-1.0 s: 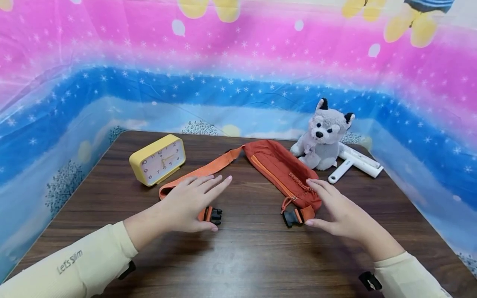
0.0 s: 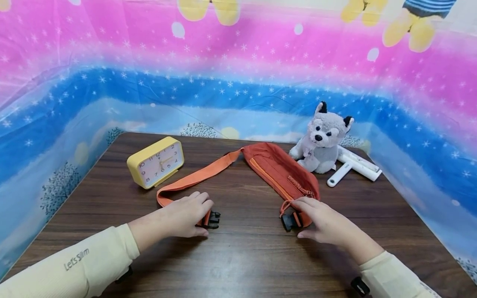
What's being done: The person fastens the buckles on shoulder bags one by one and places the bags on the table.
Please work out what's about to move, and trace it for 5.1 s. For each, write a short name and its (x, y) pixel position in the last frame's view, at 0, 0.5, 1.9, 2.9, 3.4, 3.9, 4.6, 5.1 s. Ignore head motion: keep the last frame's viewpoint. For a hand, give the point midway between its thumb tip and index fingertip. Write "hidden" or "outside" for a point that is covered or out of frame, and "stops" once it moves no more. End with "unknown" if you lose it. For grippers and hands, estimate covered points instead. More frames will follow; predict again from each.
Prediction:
left hand: (207, 219) (205, 219) (205, 217) (211, 213) (213, 213) (215, 213) (219, 214) (221, 215)
right hand: (287, 215) (287, 216) (286, 218) (284, 215) (282, 216) (280, 216) (277, 217) (274, 217)

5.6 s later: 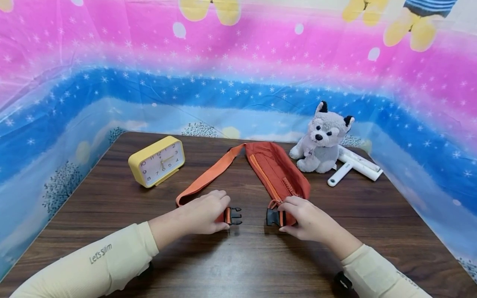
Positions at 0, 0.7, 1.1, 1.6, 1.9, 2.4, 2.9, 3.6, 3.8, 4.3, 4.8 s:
left hand: (224, 216) (226, 217) (228, 217) (229, 218) (230, 218) (231, 218) (233, 219) (235, 219) stops
right hand: (272, 216) (269, 217) (268, 218) (265, 218) (264, 218) (262, 219) stops

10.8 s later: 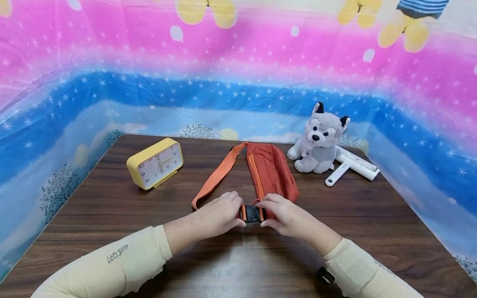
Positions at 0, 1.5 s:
left hand: (239, 214) (232, 226)
right hand: (253, 213) (245, 226)

